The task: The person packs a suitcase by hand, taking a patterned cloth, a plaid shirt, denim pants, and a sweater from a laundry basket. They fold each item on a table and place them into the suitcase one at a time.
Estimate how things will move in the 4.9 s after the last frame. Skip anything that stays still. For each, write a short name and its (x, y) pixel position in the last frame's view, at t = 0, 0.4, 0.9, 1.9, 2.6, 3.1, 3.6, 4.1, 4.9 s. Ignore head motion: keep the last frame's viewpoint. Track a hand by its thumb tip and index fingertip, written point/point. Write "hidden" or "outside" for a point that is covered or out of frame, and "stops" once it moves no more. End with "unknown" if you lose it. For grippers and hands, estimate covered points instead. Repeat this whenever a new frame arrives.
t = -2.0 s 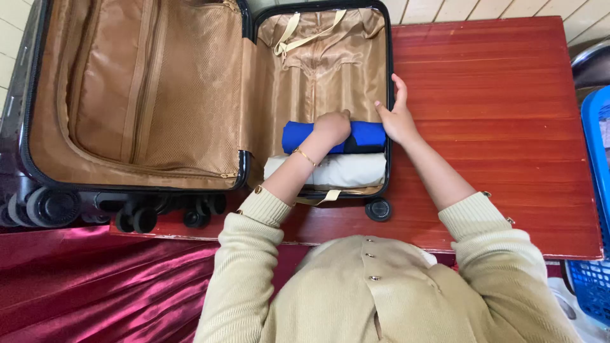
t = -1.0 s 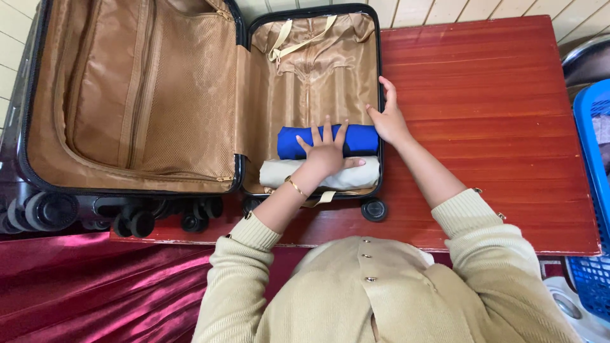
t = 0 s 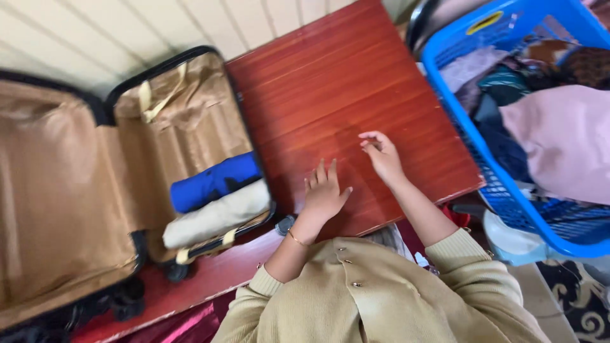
black floral patterned cloth: (572, 63) (572, 63) (593, 85) (520, 59) (376, 138) (369, 137) (372, 103) (342, 98) (333, 95)
left hand: (351, 190)/(331, 161) (402, 143)/(391, 124) (401, 134)/(389, 117) (397, 132)/(389, 119) (317, 148)/(307, 143) (379, 157)/(350, 140) (344, 126)/(332, 107) (314, 112)/(293, 98) (331, 106)/(328, 104)
right hand: (366, 143)/(362, 136) (523, 122)/(539, 108) (556, 103)/(609, 81) (568, 67)/(558, 55) (417, 133)/(406, 132) (386, 132)/(386, 104) (438, 137)/(441, 131) (399, 143)/(399, 126) (415, 149)/(417, 149)

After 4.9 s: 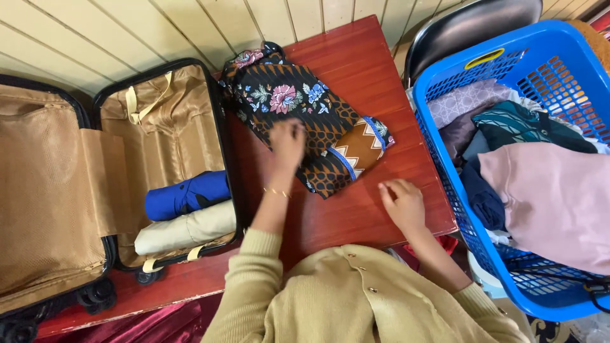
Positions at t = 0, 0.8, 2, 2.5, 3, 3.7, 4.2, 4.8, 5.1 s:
black floral patterned cloth: (303, 119) (331, 138) (343, 140) (348, 142) (346, 141) (339, 143) stops
left hand: (301, 130)/(300, 125) (379, 199)/(372, 182) (405, 196)/(398, 178) (396, 184)/(388, 160) (397, 200)/(394, 169) (394, 199)/(390, 194) (385, 172)/(382, 154) (270, 257)/(239, 231) (349, 305)/(333, 270)
right hand: (381, 186)/(385, 185) (436, 176)/(436, 172) (455, 203)/(428, 192) (456, 208)/(433, 201) (457, 213)/(432, 202) (419, 188)/(412, 175) (422, 197)/(400, 186) (420, 193)/(401, 184) (417, 188)/(400, 183)

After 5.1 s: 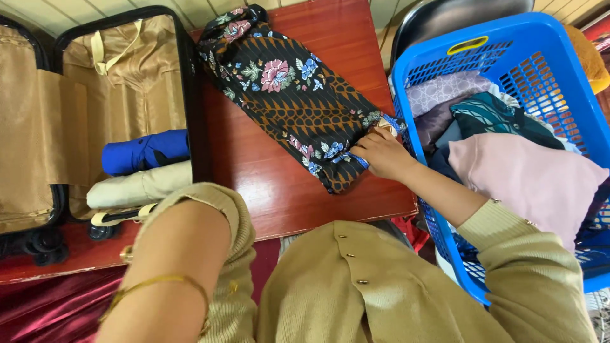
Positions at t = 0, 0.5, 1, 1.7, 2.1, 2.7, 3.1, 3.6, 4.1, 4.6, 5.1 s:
black floral patterned cloth: (297, 101) (302, 118) (297, 119) (297, 118) (296, 112) (295, 109) (291, 107) (297, 106) (298, 105) (300, 112) (296, 112)
left hand: (212, 182)/(185, 132) (326, 168)/(320, 155) (318, 175)/(316, 176) (301, 153)/(299, 150) (306, 176)/(300, 163) (298, 156)/(296, 155) (289, 148)/(286, 136) (296, 147)/(288, 145) (299, 140)/(289, 149) (299, 141)/(290, 152) (292, 135)/(289, 138)
right hand: (370, 158)/(353, 152) (350, 192)/(347, 185) (339, 179)/(332, 163) (342, 191)/(326, 169) (326, 184)/(322, 169) (324, 174)/(308, 150) (317, 172)/(302, 146) (312, 171)/(309, 158) (315, 166)/(306, 137) (315, 166)/(299, 144) (321, 174)/(300, 143)

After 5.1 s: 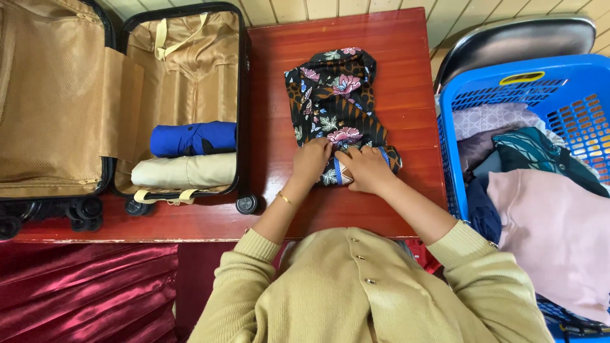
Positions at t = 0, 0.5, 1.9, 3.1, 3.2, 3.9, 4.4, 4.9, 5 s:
black floral patterned cloth: (339, 122) (335, 120) (337, 140) (340, 154) (341, 155) (353, 151) (345, 147) (310, 158) (293, 164)
left hand: (332, 143)/(327, 146) (340, 143)/(329, 143) (326, 125)/(324, 125) (333, 148)/(320, 156) (332, 149)/(321, 155) (335, 126)/(328, 132) (326, 116)/(316, 121) (298, 126)/(290, 141) (282, 127)/(274, 141)
right hand: (354, 187)/(338, 153) (353, 169)/(342, 149) (355, 190)/(338, 155) (349, 194)/(338, 159) (349, 194)/(337, 162) (351, 162)/(344, 127) (338, 149)/(343, 132) (308, 170)/(308, 145) (292, 176)/(297, 149)

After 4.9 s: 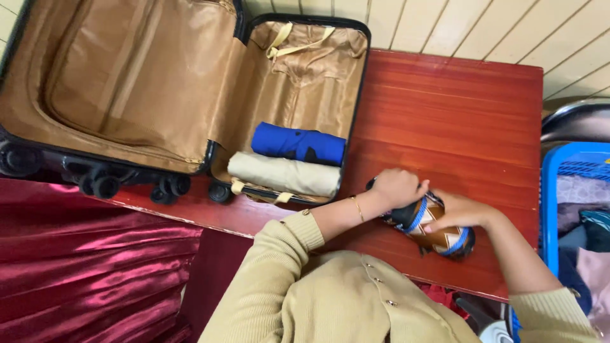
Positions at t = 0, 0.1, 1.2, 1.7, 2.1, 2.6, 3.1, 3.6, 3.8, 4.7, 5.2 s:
black floral patterned cloth: (426, 217) (415, 220) (240, 94) (245, 102) (242, 122) (236, 97) (250, 104) (248, 100) (245, 101) stops
rolled royal blue garment: (298, 144) (298, 144) (298, 144) (298, 144) (298, 144) (298, 144) (291, 146) (294, 146) (293, 146) (265, 133) (265, 133)
left hand: (427, 183)/(406, 192) (420, 183)/(398, 191) (237, 123)/(221, 113) (230, 123)/(225, 116) (233, 145)/(223, 135) (239, 107)/(233, 91) (271, 84)/(268, 75) (266, 86)/(264, 86) (268, 84)/(267, 85) (277, 93)/(273, 93) (278, 94)/(273, 92)
right hand: (426, 231)/(420, 201) (413, 233)/(413, 203) (261, 102)/(222, 92) (264, 106)/(229, 98) (256, 113)/(218, 109) (250, 96)/(253, 76) (279, 126)/(288, 130) (276, 126)/(285, 131) (276, 126)/(284, 130) (294, 275)/(292, 297) (280, 122)/(283, 118)

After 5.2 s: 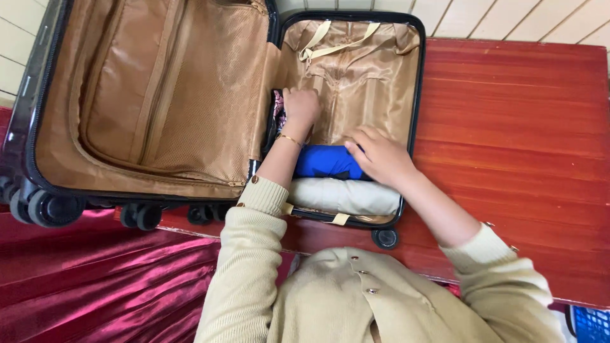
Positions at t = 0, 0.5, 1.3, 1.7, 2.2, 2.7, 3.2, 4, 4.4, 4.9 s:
black floral patterned cloth: (278, 116) (276, 114) (307, 135) stops
dark teal printed garment: hidden hidden outside outside outside outside outside outside outside (501, 156)
rolled royal blue garment: (335, 162) (347, 165) (375, 181) (393, 175) stops
left hand: (319, 103)/(312, 100) (313, 96)/(306, 98) (396, 179)/(391, 166) (595, 214)/(603, 209) (577, 204)/(584, 190) (581, 204)/(584, 188) (576, 205)/(579, 189) (584, 207)/(586, 190) (577, 199)/(578, 185) (511, 165)/(503, 142)
right hand: (348, 144)/(346, 137) (358, 153)/(359, 154) (507, 229)/(502, 228) outside outside outside outside outside outside (560, 184)/(580, 161)

